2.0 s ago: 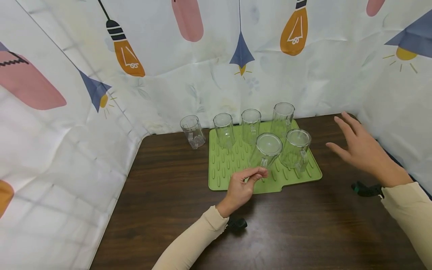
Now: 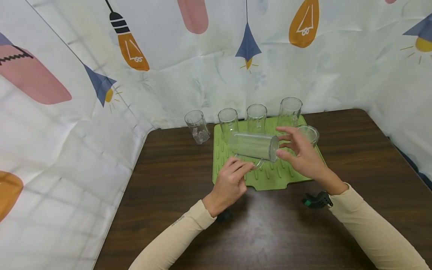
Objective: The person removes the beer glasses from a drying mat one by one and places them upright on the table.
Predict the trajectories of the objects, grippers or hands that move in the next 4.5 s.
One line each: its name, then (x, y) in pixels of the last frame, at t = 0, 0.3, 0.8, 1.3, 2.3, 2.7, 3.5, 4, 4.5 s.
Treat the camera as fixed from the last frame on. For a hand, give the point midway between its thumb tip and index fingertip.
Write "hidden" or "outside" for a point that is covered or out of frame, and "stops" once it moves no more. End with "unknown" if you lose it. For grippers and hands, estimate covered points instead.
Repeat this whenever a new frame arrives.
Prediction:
clear beer glass with handle: (254, 146) (250, 147) (247, 149) (246, 150) (246, 145) (248, 142) (247, 137) stops
left hand: (240, 169) (239, 171) (240, 173) (242, 173) (236, 160) (225, 155) (220, 153) stops
right hand: (272, 140) (263, 146) (257, 152) (256, 152) (258, 147) (260, 144) (261, 139) stops

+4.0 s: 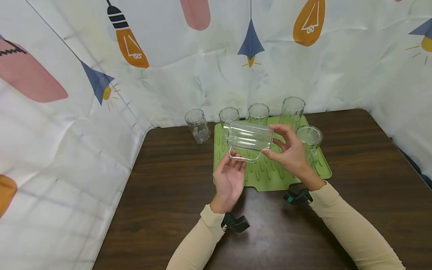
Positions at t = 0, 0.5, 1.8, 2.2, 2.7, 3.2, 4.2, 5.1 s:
clear beer glass with handle: (248, 137) (248, 137) (247, 138) (246, 138) (240, 138) (232, 137) (213, 134) (189, 130)
left hand: (224, 154) (224, 154) (224, 155) (223, 156) (219, 155) (213, 154) (198, 149) (177, 146)
right hand: (262, 140) (261, 140) (262, 140) (262, 136) (275, 129) (293, 119) (322, 119) (324, 143)

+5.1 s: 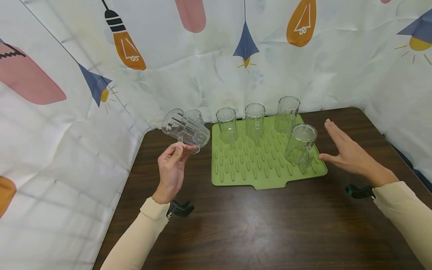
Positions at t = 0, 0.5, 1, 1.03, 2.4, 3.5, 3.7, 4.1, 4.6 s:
clear beer glass with handle: (186, 130) (173, 127) (165, 127) (164, 127) (168, 127) (170, 130) (170, 130) (173, 131) (175, 131)
left hand: (175, 146) (165, 145) (158, 143) (159, 143) (160, 138) (162, 138) (161, 138) (164, 139) (167, 139)
right hand: (318, 140) (311, 151) (307, 156) (307, 156) (304, 161) (303, 162) unknown

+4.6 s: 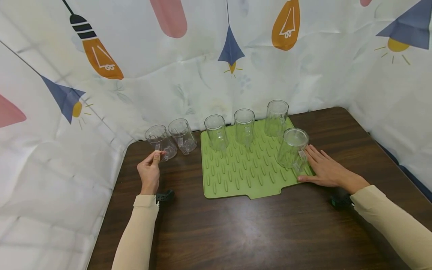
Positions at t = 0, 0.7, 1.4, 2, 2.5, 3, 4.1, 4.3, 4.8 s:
left hand: (152, 152) (154, 153) (154, 152) (146, 155) (139, 152) (143, 146) (182, 146) (192, 147) (219, 152)

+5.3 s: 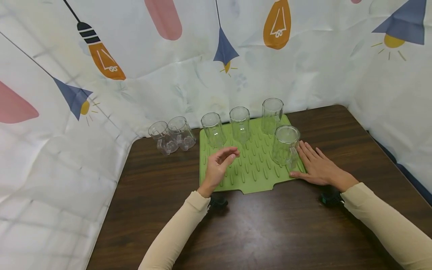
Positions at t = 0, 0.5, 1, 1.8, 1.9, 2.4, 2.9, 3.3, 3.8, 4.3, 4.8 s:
clear beer glass with handle: (285, 146) (285, 146) (285, 146) (285, 146) (285, 146) (285, 146) (285, 146) (286, 144) (282, 142) (280, 140) (277, 142)
left hand: (230, 153) (246, 159) (258, 161) (281, 164) (283, 163) (290, 163) (293, 162) (294, 158) (289, 154) (287, 156) (283, 161)

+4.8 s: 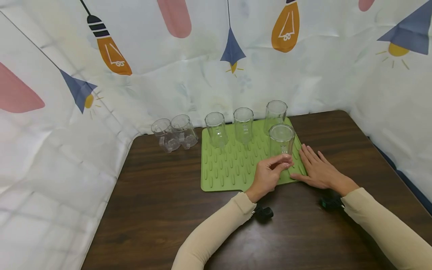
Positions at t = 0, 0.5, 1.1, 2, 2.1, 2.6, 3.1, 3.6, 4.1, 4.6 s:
clear beer glass with handle: (281, 143) (275, 143) (271, 146) (266, 151) (264, 151) (256, 149) (249, 149) (244, 149) (241, 147) (240, 148)
left hand: (287, 162) (278, 164) (269, 167) (256, 169) (254, 169) (246, 168) (239, 169) (235, 167) (232, 167) (231, 167)

